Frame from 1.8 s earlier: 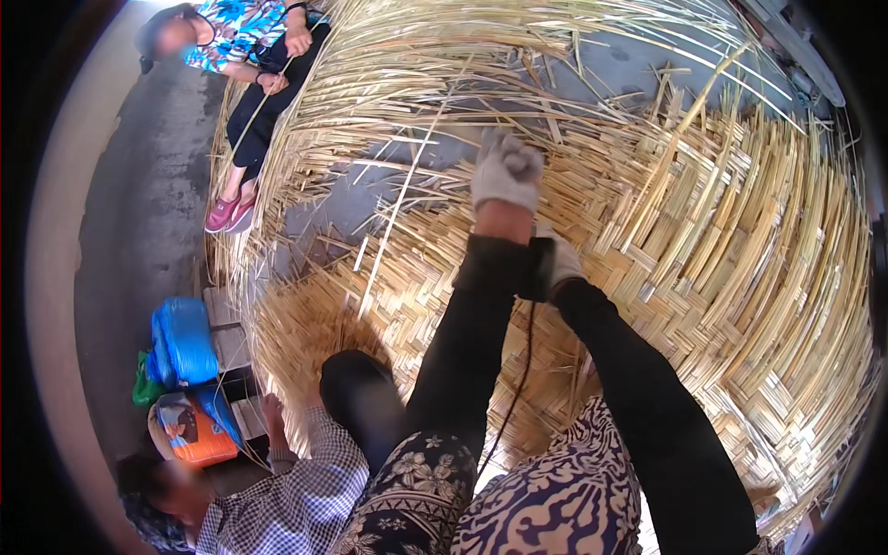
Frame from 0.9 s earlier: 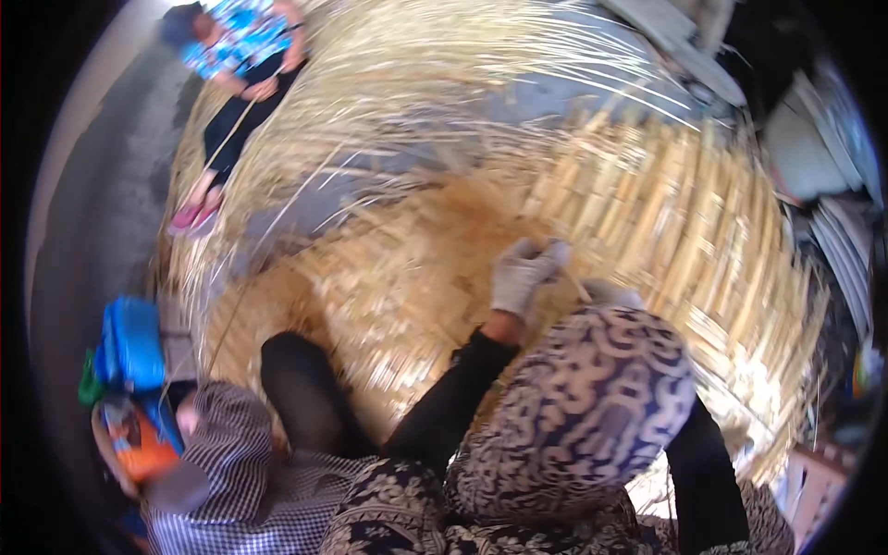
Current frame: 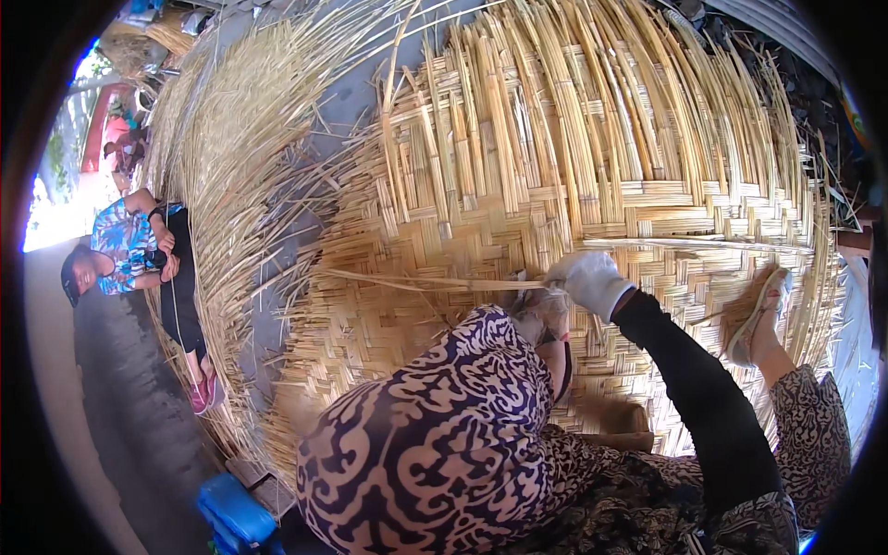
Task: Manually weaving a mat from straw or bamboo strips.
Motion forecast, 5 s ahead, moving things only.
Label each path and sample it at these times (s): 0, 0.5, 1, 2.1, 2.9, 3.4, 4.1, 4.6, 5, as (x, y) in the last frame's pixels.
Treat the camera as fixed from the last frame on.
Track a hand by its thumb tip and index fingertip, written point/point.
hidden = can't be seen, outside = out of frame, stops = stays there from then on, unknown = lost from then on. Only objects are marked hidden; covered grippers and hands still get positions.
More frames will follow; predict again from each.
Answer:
long thin split reed strip: (465, 283) (483, 285) (506, 288) (560, 273) stops
long flat yellow reed strip: hidden hidden hidden hidden hidden hidden (508, 116) (513, 149) (512, 134)
left hand: (489, 308)/(495, 296) (441, 237)/(419, 202) (423, 237)/(417, 216) (343, 139)/(341, 110) outside outside (458, 85)/(471, 99) (486, 137)/(492, 139) (481, 114)/(486, 117)
right hand: (552, 282)/(547, 279) (580, 301)/(582, 288) (600, 310)/(601, 297) (860, 329)/(861, 326) unknown

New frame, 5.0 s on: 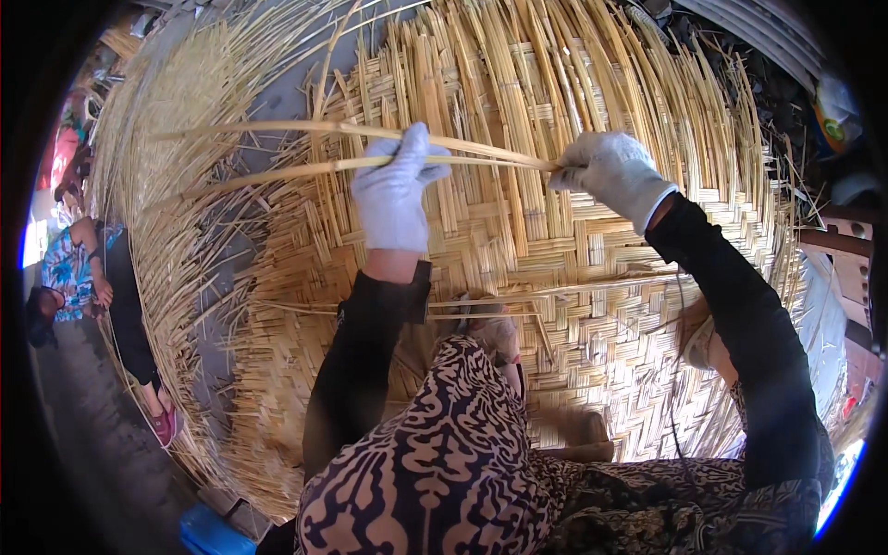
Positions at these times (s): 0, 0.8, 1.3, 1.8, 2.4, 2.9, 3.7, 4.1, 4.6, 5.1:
long flat yellow reed strip: (444, 150) (644, 133) (628, 111) (559, 117) (567, 122) (452, 98) (395, 163) (412, 172) (418, 184) (428, 193)
left hand: (408, 131)/(415, 132) (429, 148)/(426, 159) (465, 167)/(436, 145) (471, 167)/(459, 173) (477, 97)/(488, 115) (493, 108)/(507, 114) (362, 130)/(387, 112) (403, 171)/(382, 156) (389, 177)/(394, 174) (387, 187)/(396, 181)
right hand: (560, 183)/(572, 171) (639, 157)/(637, 165) (608, 130)/(607, 132) (555, 137)/(563, 147) (559, 143)/(557, 144) (556, 175)/(539, 168) (543, 183)/(522, 167) (562, 176)/(540, 173) (558, 164)/(545, 155) (584, 178)/(584, 173)

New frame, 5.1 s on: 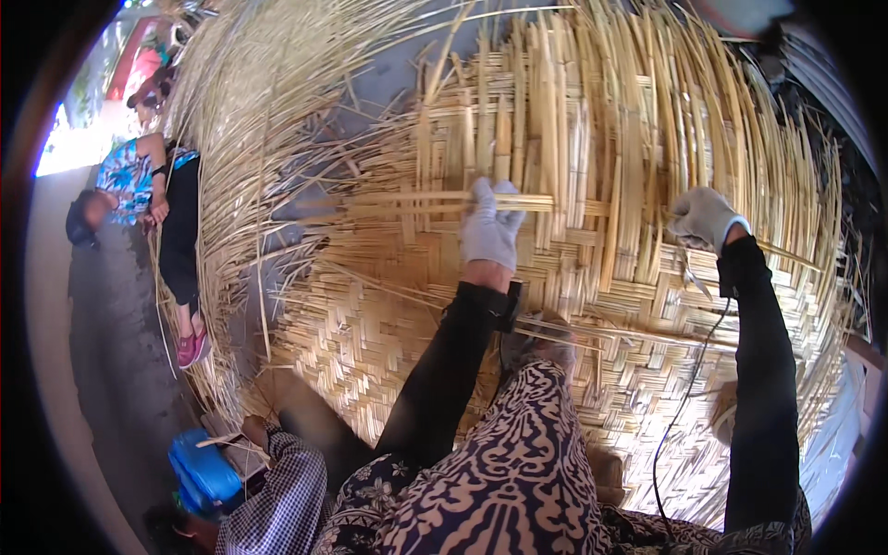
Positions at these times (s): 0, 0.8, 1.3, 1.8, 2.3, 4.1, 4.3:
long flat yellow reed strip: (520, 203) (521, 203) (574, 227) (587, 233) (530, 223) (449, 213) (449, 213)
left hand: (481, 186)/(489, 181) (489, 187)/(495, 186) (552, 228)/(543, 233) (588, 186)/(571, 183) (451, 221)/(447, 222) (418, 188)/(411, 176) (396, 204)/(387, 197)
right hand: (671, 227)/(672, 222) (655, 214)/(657, 209) (659, 233)/(661, 225) (655, 234)/(658, 226) (592, 236)/(581, 216) (521, 212)/(516, 197) (528, 186)/(528, 167)

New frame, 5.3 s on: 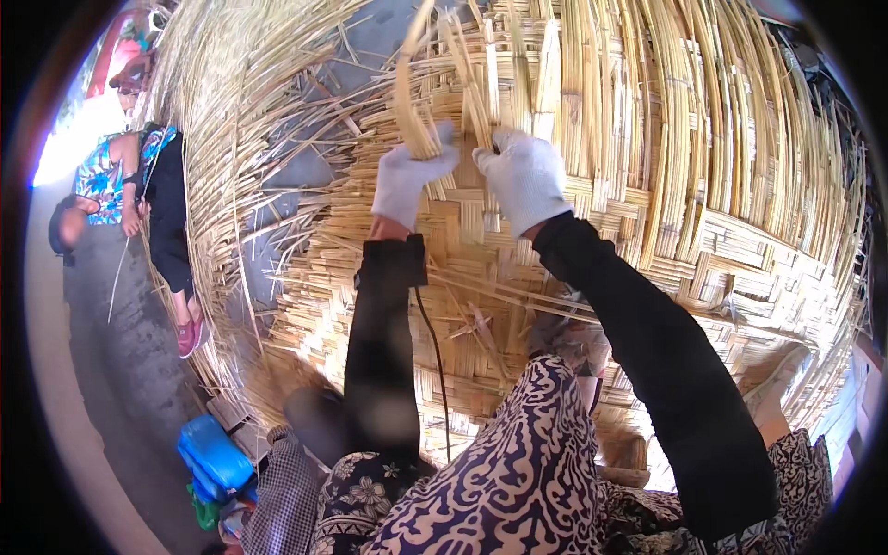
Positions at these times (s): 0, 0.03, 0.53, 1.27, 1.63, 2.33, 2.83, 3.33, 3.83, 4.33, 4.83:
long flat yellow reed strip: (465, 196) (465, 196) (487, 178) (495, 178) (489, 178) (732, 222) stops
cloth-wrapped knife tool: (562, 330) (562, 330) (562, 330) (562, 330) (562, 330) (562, 330) (580, 305) (600, 274) hidden (744, 316) (727, 307)
left hand: (459, 152)/(454, 138) (453, 152)/(449, 137) (415, 161)/(402, 154) (409, 176)/(400, 176) (410, 174)/(398, 168) (403, 199)/(384, 185) (522, 308)/(511, 306) (633, 217)/(622, 202) (496, 153)/(502, 122) unknown
right hand: (479, 154)/(491, 152) (476, 156)/(487, 152) (580, 209)/(585, 185) (564, 216)/(575, 185) (565, 218)/(576, 186) (578, 283)/(568, 276) (555, 297)/(559, 288) (625, 275)/(639, 255) unknown

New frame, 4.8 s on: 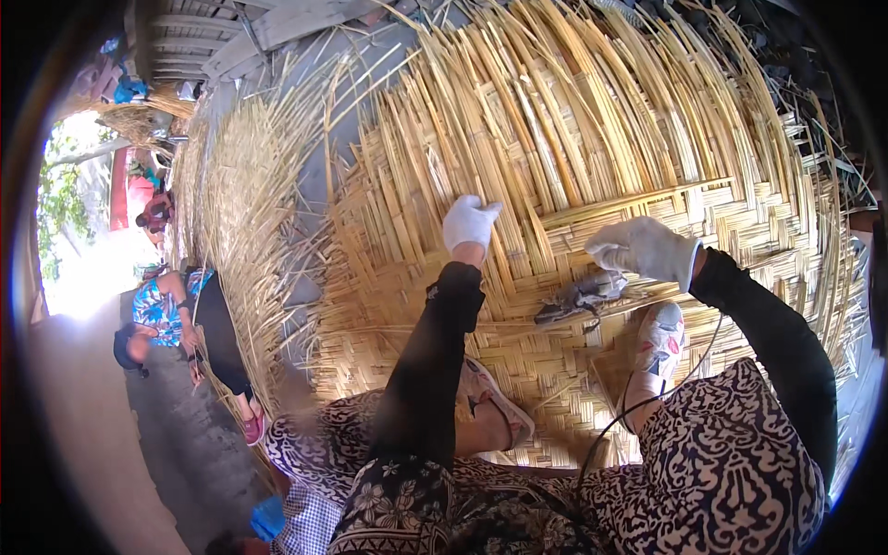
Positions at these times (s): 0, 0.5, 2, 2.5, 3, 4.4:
long flat yellow reed strip: (562, 216) (562, 216) (584, 212) (618, 198) (589, 223) (612, 218)
left hand: (495, 206)/(473, 204) (502, 229)/(492, 237) (502, 219)/(488, 212) (600, 218)/(583, 207) (560, 186)/(553, 211) (601, 214)/(582, 196)
right hand: (598, 258)/(592, 247) (489, 176)/(484, 145) (692, 190)/(683, 189) (679, 160)/(662, 158) (599, 127)/(611, 109) (654, 188)/(664, 185)

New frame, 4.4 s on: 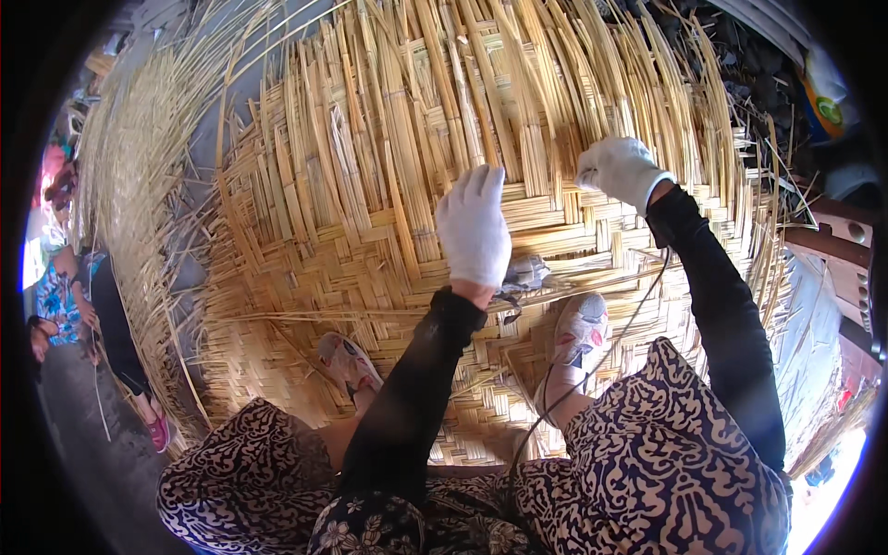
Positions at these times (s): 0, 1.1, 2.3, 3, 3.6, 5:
long flat yellow reed strip: (527, 201) (479, 199) (507, 198) (557, 185) (562, 183) (563, 179)
left hand: (518, 196)/(498, 174) (596, 176)/(577, 179) (589, 159)/(576, 118) (646, 196)/(633, 175) (652, 172)/(635, 178) (531, 228)/(534, 210)
right hand: (578, 173)/(588, 171) (643, 142)/(633, 135) (677, 167)/(668, 165) (676, 121)/(686, 132) (649, 140)/(645, 141) (588, 154)/(597, 144)

